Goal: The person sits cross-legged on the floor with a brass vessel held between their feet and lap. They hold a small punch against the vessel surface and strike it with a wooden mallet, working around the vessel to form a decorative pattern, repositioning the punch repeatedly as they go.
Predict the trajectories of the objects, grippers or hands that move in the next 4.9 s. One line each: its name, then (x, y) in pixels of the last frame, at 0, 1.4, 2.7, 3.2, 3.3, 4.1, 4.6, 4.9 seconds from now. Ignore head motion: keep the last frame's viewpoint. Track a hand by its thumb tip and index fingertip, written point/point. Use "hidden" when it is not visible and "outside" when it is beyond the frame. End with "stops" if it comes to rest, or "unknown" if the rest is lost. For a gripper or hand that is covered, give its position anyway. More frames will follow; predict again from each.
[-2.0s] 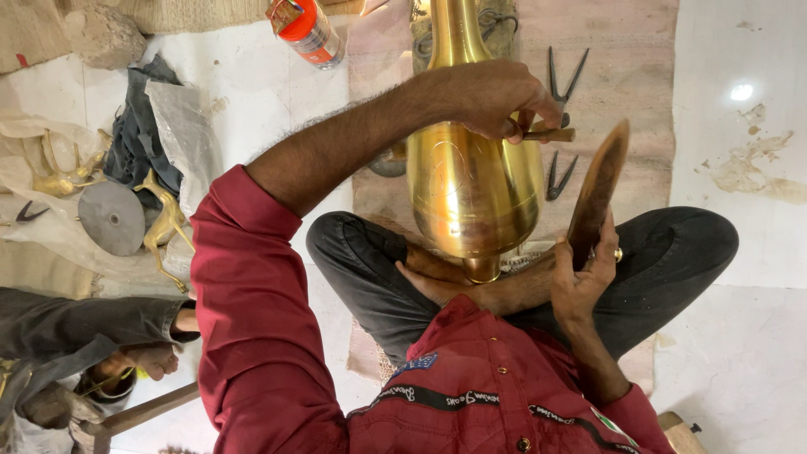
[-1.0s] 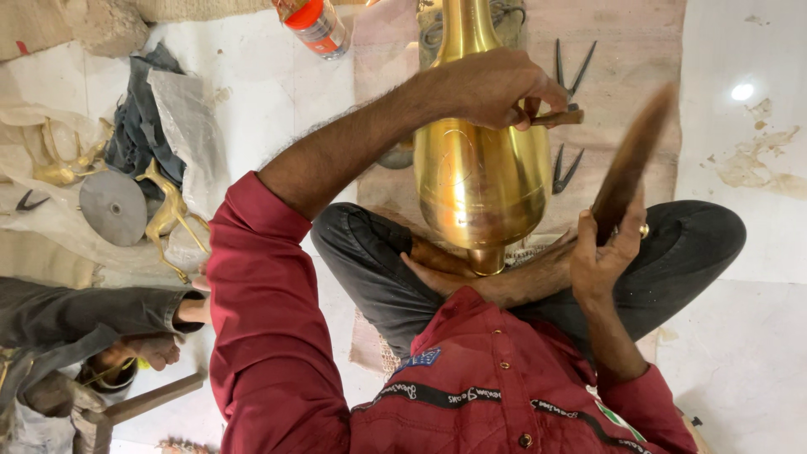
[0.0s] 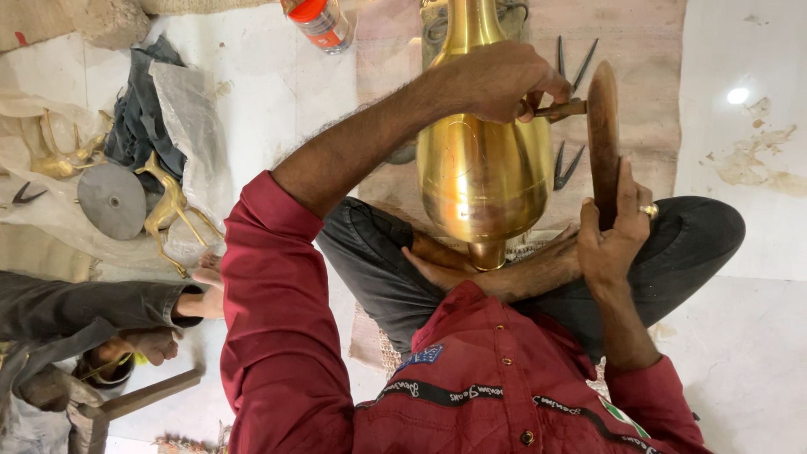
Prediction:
flat wooden mallet: (604, 139) (612, 119) (655, 95) (630, 103) (595, 100) (637, 96) (624, 97) (565, 93)
small metal punch: (560, 110) (544, 102) (533, 96) (529, 97) (525, 101) (520, 95) (514, 97) (512, 101)
left hand: (533, 113)/(554, 105) (513, 112)/(546, 92) (503, 105)/(533, 88) (504, 110)/(532, 80) (499, 112)/(529, 83) (485, 110)/(517, 85) (487, 115)/(511, 84) (485, 117)/(506, 85)
right hand: (594, 204)/(636, 168) (609, 183)/(641, 138) (623, 157)/(645, 112) (610, 155)/(629, 112) (622, 155)/(638, 114) (616, 135)/(638, 91) (609, 140)/(623, 94) (610, 143)/(618, 98)

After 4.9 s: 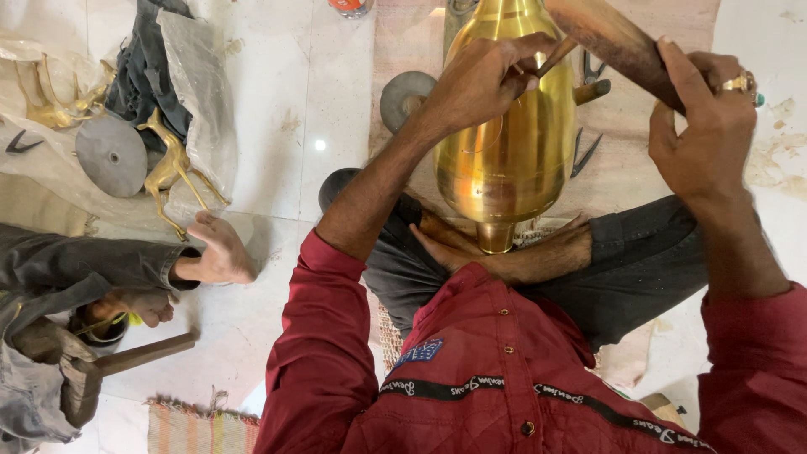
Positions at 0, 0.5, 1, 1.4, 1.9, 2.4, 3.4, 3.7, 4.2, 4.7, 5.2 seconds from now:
flat wooden mallet: (620, 44) (607, 40) (598, 39) (656, 50) (593, 44) (584, 42) (559, 47) (647, 48) (587, 45) (550, 47) (555, 47)
small metal punch: (555, 57) (546, 62) (538, 64) (538, 60) (534, 67) (531, 67) (523, 78) stops
left hand: (523, 74)/(551, 38) (519, 84)/(540, 40) (522, 86)/(532, 41) (522, 88)/(530, 58) (523, 95)/(526, 51) (520, 94)/(523, 52) (518, 104)/(513, 64) stops
right hand: (661, 103)/(683, 48) (663, 92)/(679, 41) (657, 87)/(666, 43) (657, 92)/(656, 35) (658, 89)/(653, 33) (659, 89)/(652, 33) (654, 79)/(629, 28) (660, 70)/(662, 19) (652, 85)/(636, 38) (646, 68)/(614, 39) (649, 74)/(624, 25)

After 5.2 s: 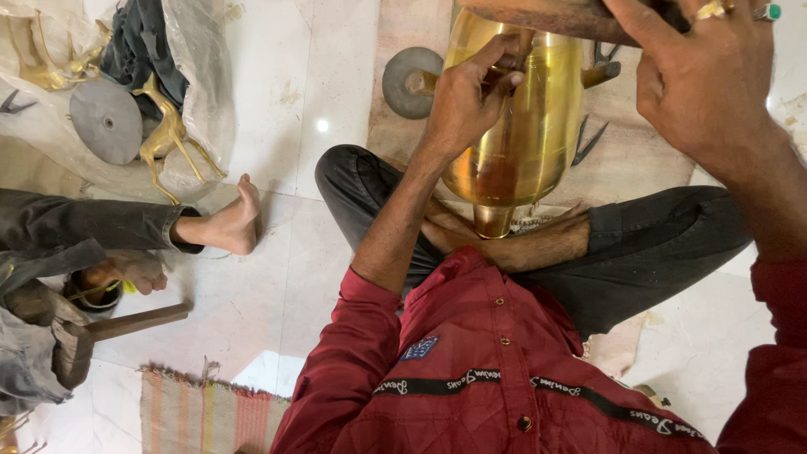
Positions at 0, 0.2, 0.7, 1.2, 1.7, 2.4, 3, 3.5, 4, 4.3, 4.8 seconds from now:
flat wooden mallet: (555, 14) (567, 16) (545, 21) (539, 19) (552, 16) (541, 32) (564, 32) (664, 100) (620, 122) (620, 129) (603, 131)
small metal punch: (522, 52) (522, 49) (517, 59) (512, 60) (510, 66) (508, 76) (501, 85) (393, 119) (424, 115) (423, 110) (415, 108)
large brass vessel: (516, 107) (516, 107) (516, 107) (516, 107) (516, 107) (516, 107) (516, 107) (516, 107) (515, 87) (514, 85) (506, 83)
left hand: (516, 78)/(515, 41) (514, 81)/(513, 44) (516, 85)/(511, 47) (514, 85)/(509, 52) (514, 92)/(505, 55) (513, 102)/(503, 63) (505, 109)/(496, 77) (409, 120)/(410, 116) (427, 116)/(441, 120) (425, 115)/(438, 118) (419, 113)/(431, 119)
right hand: (649, 46)/outside (641, 50)/outside (648, 47)/outside (642, 44)/(596, 2) (643, 50)/(621, 4) (649, 46)/(608, 12) (623, 65)/(604, 14) (608, 142)/(617, 138) (593, 135)/(586, 132) (589, 138)/(578, 140) (576, 143)/(565, 146)

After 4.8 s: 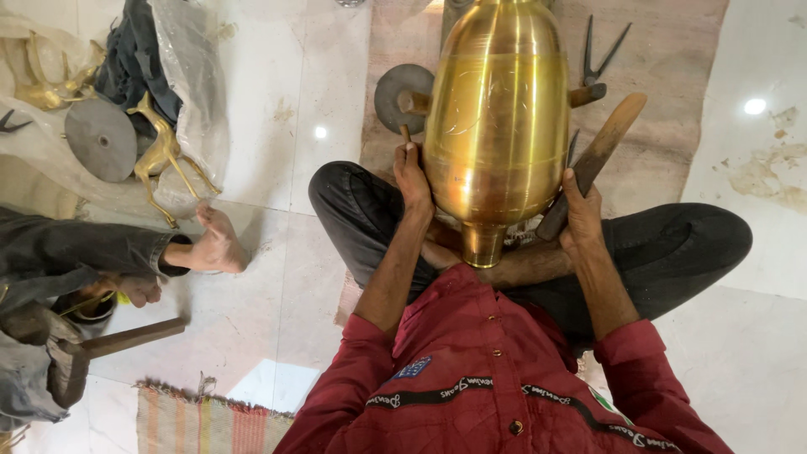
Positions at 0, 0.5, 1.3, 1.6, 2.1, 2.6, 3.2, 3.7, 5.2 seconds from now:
flat wooden mallet: (595, 159) (632, 105) (579, 62) (590, 19) (580, 15) (569, 14) (612, 19) (578, 11) (546, 4)
small metal punch: (406, 135) (426, 71) (505, 36) (507, 39) (504, 39) (501, 37) (497, 37) (494, 39) (489, 43)
left hand: (409, 140)/(422, 145) (435, 93)/(436, 81) (499, 70)/(503, 16) (499, 71)/(506, 22) (496, 69)/(501, 22) (495, 65)/(497, 21) (493, 66)/(497, 26) (493, 68)/(494, 30) (492, 74)/(486, 33)
right hand: (568, 172)/(558, 172) (599, 153)/(621, 128) (622, 101)/(619, 52) (639, 70)/(641, 16) (623, 54)/outside (623, 44)/outside (606, 37)/(606, 5) (623, 49)/(599, 9) (619, 34)/outside

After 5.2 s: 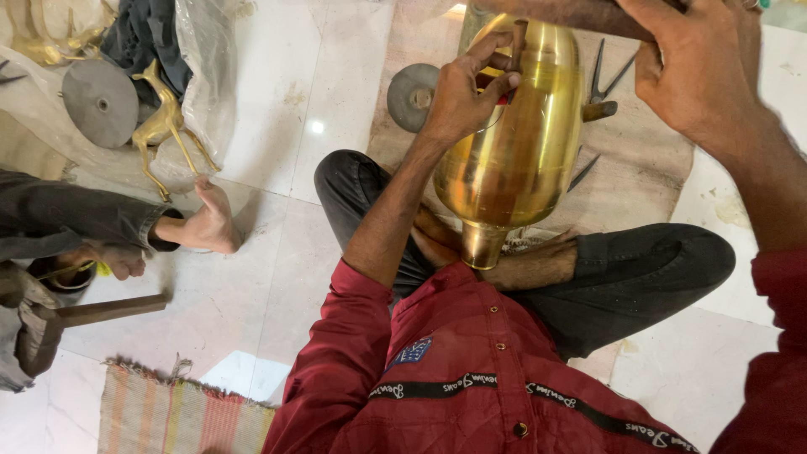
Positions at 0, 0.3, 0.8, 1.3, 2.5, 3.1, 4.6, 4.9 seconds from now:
flat wooden mallet: (580, 13) (625, 14) (627, 17) (623, 15) (578, 20) (567, 17) (530, 43) (535, 42)
small metal punch: (517, 47) (517, 47) (513, 51) (510, 51) (506, 61) (500, 65) (495, 84) (493, 84)
left hand: (516, 77)/(515, 36) (518, 76)/(512, 34) (515, 81)/(508, 40) (512, 81)/(503, 42) (510, 91)/(500, 52) (509, 93)/(494, 57) (506, 106)/(489, 74) (505, 106)/(485, 76)
right hand: (646, 50)/(627, 9) (647, 39)/outside (637, 42)/outside (634, 36)/outside (630, 57)/(602, 10) (623, 40)/outside (617, 62)/(572, 23) (622, 46)/(577, 15)

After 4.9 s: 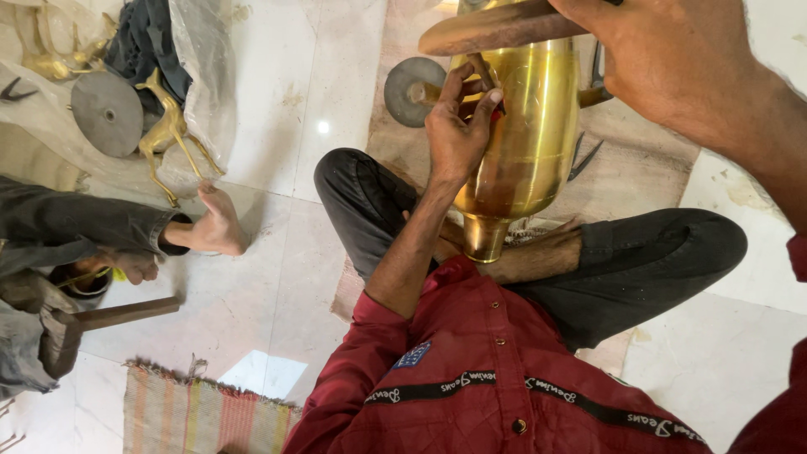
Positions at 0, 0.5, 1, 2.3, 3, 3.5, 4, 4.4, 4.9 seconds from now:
flat wooden mallet: (517, 25) (510, 36) (508, 41) (505, 40) (503, 49) (508, 58) (523, 64) (510, 81) (520, 81)
small metal punch: (483, 72) (483, 81) (483, 87) (486, 96) (486, 103) (486, 106) (490, 114) (490, 116) (492, 124)
left hand: (495, 94)/(475, 64) (497, 100)/(478, 70) (497, 103)/(476, 74) (502, 112)/(482, 88) (503, 117)/(483, 95) (504, 121)/(480, 97) (505, 124)/(484, 102) (505, 126)/(487, 106) (506, 134)/(486, 113)
right hand: (607, 23)/outside (600, 38)/(557, 2) (608, 48)/(558, 15) (606, 55)/(561, 23) (603, 74)/(563, 30) (602, 101)/(564, 41) (626, 78)/(581, 49) (606, 96)/(565, 66) (630, 99)/(577, 66)

